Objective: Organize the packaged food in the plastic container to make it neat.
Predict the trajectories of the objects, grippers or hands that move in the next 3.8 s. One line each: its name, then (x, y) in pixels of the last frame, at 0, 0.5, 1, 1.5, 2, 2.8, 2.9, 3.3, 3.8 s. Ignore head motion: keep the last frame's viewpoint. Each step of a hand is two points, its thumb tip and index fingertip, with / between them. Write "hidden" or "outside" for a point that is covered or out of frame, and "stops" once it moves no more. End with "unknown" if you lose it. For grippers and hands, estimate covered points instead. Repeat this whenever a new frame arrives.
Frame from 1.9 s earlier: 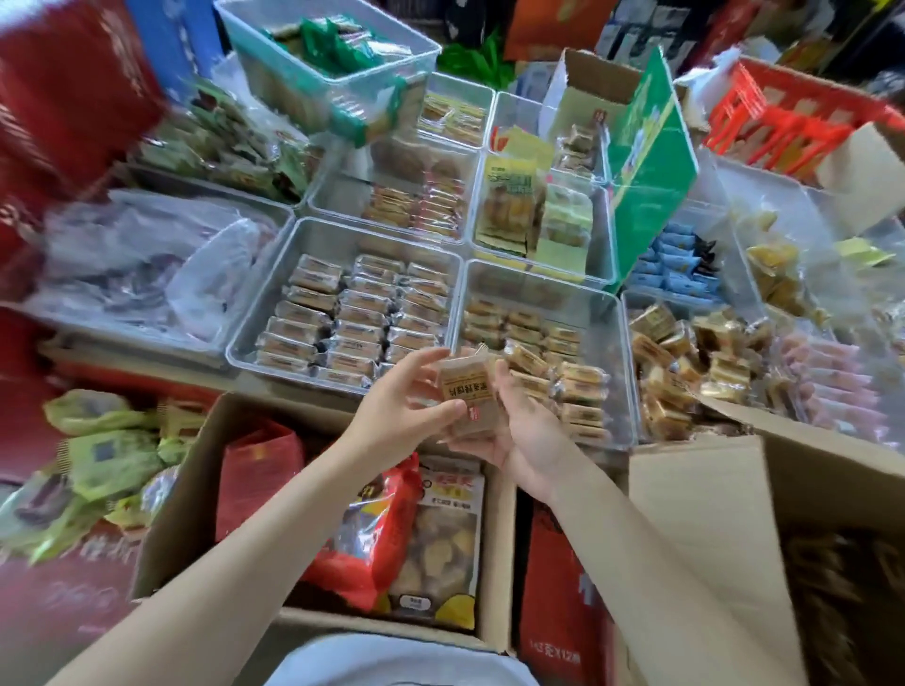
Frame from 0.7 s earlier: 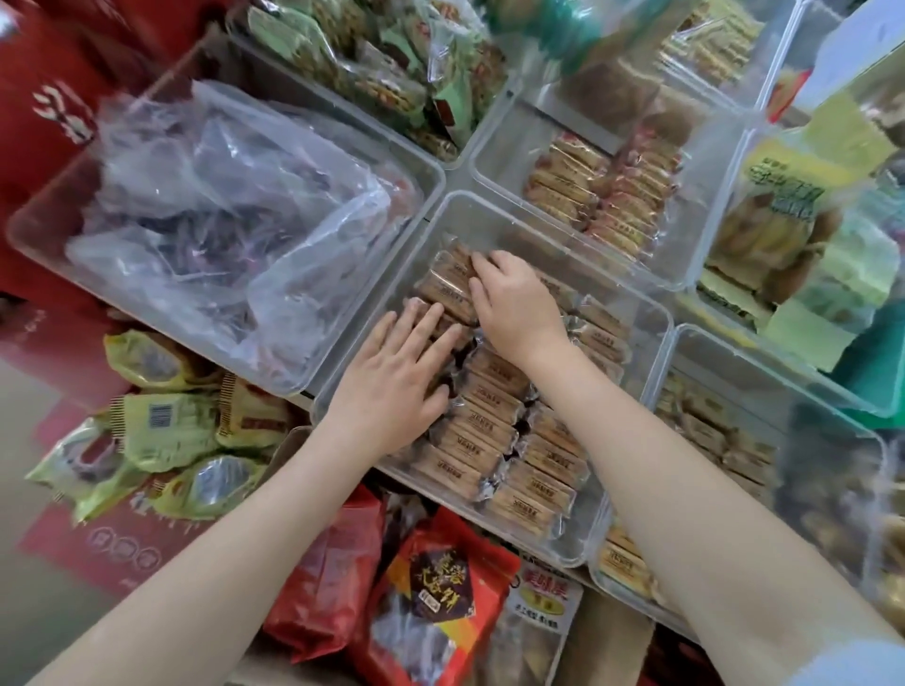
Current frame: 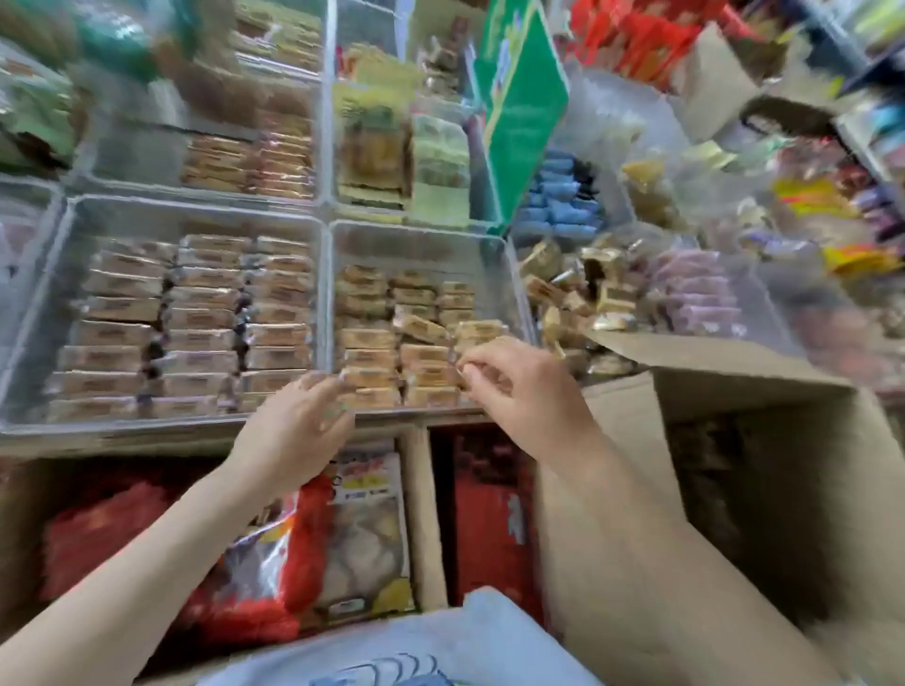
brown wrapped snack packet: hidden hidden hidden (749, 448) (494, 449) (158, 214) (148, 190) (142, 215) (132, 241)
left hand: (354, 413)/(352, 395) (738, 510)/(727, 487) (721, 497)/(699, 484) (748, 511)/(744, 456) (494, 454)/(490, 439) (87, 280)/(104, 249) (95, 263)/(120, 231) (116, 270)/(117, 252) (111, 294)/(117, 273)
right hand: (471, 368)/(461, 366) (757, 450)/(752, 441) (746, 448)/(736, 421) (765, 489)/(765, 432) (532, 418)/(488, 479) (153, 228)/(175, 211) (140, 206)/(158, 187) (155, 225)/(151, 199) (144, 252)/(129, 222)

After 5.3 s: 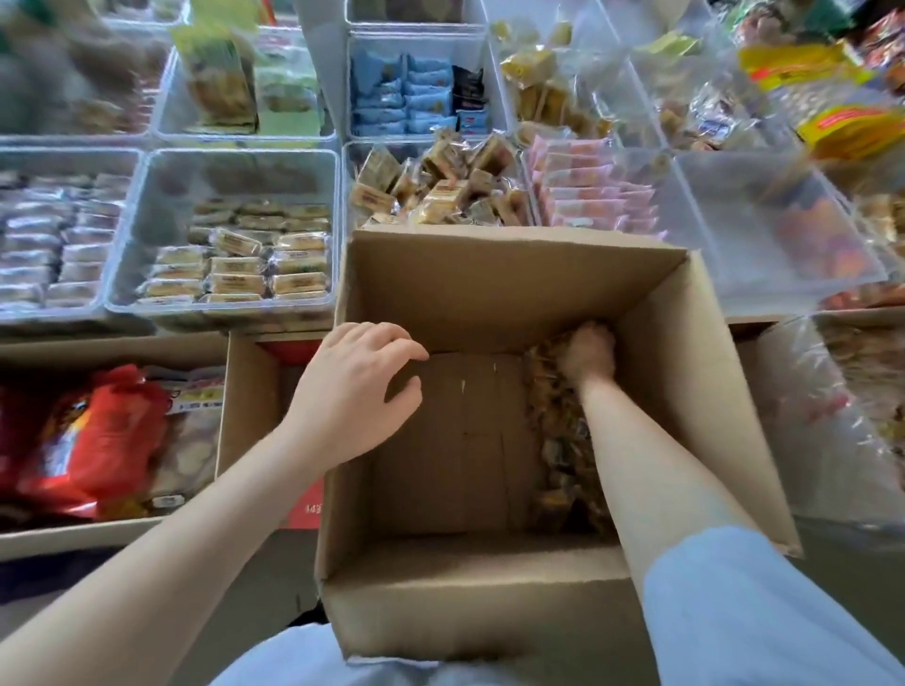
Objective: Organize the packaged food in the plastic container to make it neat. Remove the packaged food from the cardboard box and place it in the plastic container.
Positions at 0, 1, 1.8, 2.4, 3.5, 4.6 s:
golden cake packet with green label: hidden (262, 250) (181, 230) (172, 246) (182, 237) (182, 237)
left hand: (414, 377)/(420, 359) (230, 241)/(224, 206) (137, 294)/(102, 248) (134, 294)/(102, 249) (515, 318)/(518, 232) (258, 202)/(242, 170)
right hand: (562, 343)/(584, 335) (281, 223)/(290, 221) (173, 232)/(173, 220) (150, 254)/(163, 231) (579, 363)/(574, 351) (301, 234)/(300, 211)

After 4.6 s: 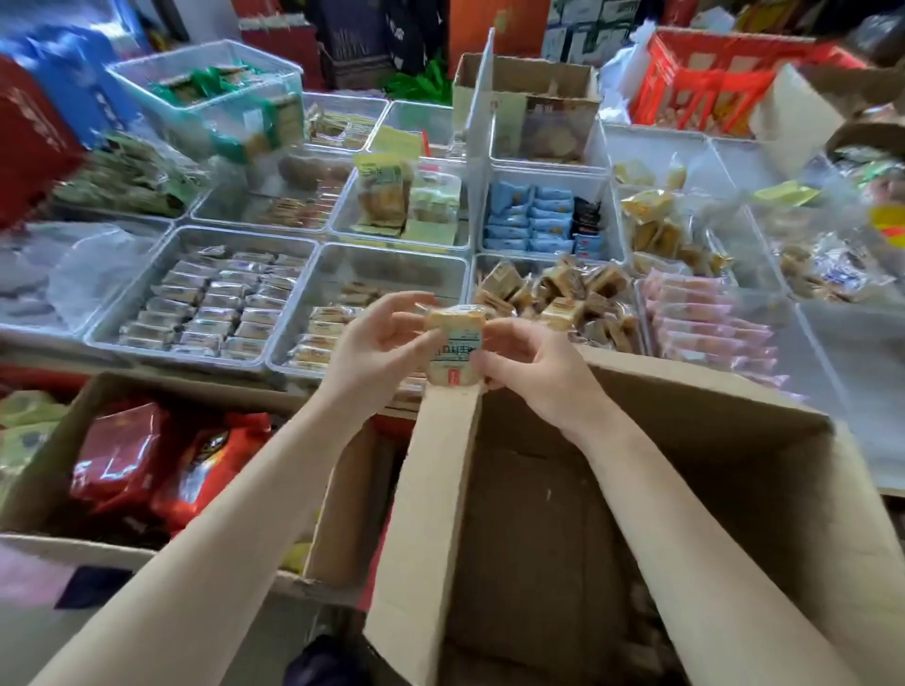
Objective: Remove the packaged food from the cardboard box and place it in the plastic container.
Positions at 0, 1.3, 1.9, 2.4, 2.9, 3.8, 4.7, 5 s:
golden cake packet with green label: (454, 347) (333, 310) (340, 301) stops
golden cake packet with green label: hidden hidden hidden hidden hidden (589, 469) (377, 285) (373, 314)
left hand: (447, 327)/(437, 299) (288, 345)/(291, 311) (287, 343)/(290, 308) (291, 345)/(286, 307) (556, 518)/(560, 456) (548, 492)/(545, 430) (319, 361)/(315, 330) (323, 362)/(316, 330)
right hand: (471, 355)/(471, 334) (314, 310)/(332, 299) (359, 310)/(366, 333) (344, 310)/(349, 320) (657, 493)/(659, 505) (602, 453)/(588, 461) (388, 289)/(388, 280) (381, 315)/(377, 309)

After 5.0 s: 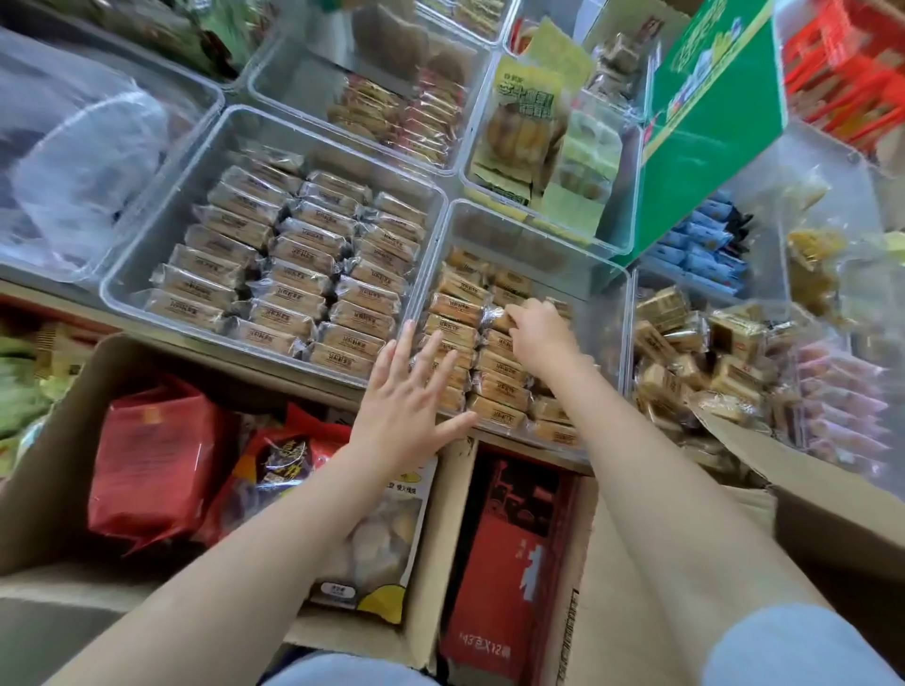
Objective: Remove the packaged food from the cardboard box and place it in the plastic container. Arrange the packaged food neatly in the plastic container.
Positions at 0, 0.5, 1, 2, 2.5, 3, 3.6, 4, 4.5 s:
golden cake packet with green label: hidden hidden hidden (739, 394) (566, 324) (550, 345) (572, 350) stops
left hand: (478, 408)/(452, 343) (558, 442)/(535, 362) outside/(813, 673) (515, 417)/(498, 365) (506, 429)/(491, 382) (506, 429)/(493, 381) (693, 520)/(683, 464) (818, 667)/(784, 634) (817, 649)/(774, 625)
right hand: (523, 328)/(509, 311) (711, 429)/(698, 448) (787, 621)/(771, 593) (751, 407)/(731, 376) (591, 337)/(567, 313) (525, 340)/(549, 332) outside/(901, 568) (748, 572)/(742, 564) (705, 549)/(745, 547)

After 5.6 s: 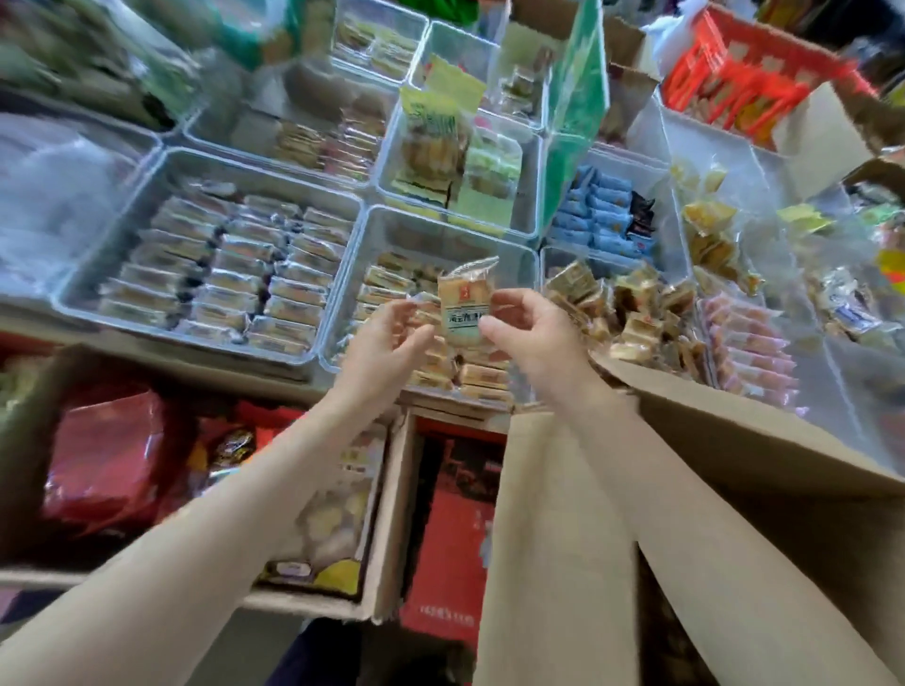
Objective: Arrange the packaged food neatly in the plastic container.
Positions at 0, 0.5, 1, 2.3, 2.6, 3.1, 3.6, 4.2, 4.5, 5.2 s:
golden cake packet with green label: (465, 304) (403, 257) (389, 270) (395, 262) stops
golden cake packet with green label: hidden hidden hidden hidden hidden (647, 533) (541, 302) (409, 239) (412, 259) (401, 245)
left hand: (431, 329)/(421, 310) (354, 327)/(333, 284) (353, 332)/(334, 292) (685, 532)/(672, 517) (686, 522)/(670, 513) (699, 519)/(696, 482) (394, 321)/(366, 281) (355, 310)/(346, 268) (359, 315)/(346, 268) (358, 318)/(346, 270)
right hand: (478, 321)/(485, 305) (410, 258)/(405, 245) (379, 280)/(386, 255) (688, 531)/(667, 513) (633, 530)/(619, 509) (657, 517)/(646, 510) (559, 273)/(524, 287) (424, 229)/(414, 242) (404, 234)/(417, 260) (395, 275)/(410, 246)

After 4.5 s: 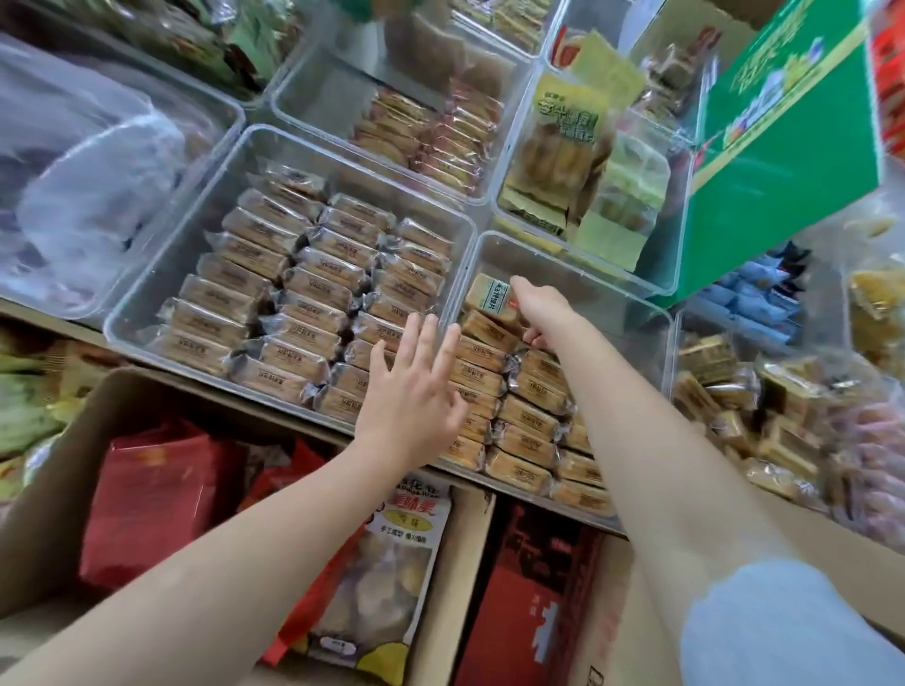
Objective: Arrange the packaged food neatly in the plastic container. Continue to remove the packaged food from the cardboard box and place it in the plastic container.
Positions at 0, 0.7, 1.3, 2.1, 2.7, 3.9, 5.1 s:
golden cake packet with green label: (489, 296) (500, 307) (475, 313) (498, 292) stops
golden cake packet with green label: (519, 304) (510, 286) (488, 292) hidden hidden hidden hidden
golden cake packet with green label: hidden hidden hidden hidden (776, 652) outside (523, 278)
left hand: (457, 386)/(449, 319) (455, 388)/(448, 322) (454, 386)/(449, 320) (558, 456)/(542, 392) outside outside (452, 384)/(438, 329)
right hand: (518, 276)/(521, 302) (496, 324)/(518, 285) (485, 297)/(504, 285) (796, 519)/(761, 537) (801, 665)/(795, 647) outside (535, 274)/(543, 288)

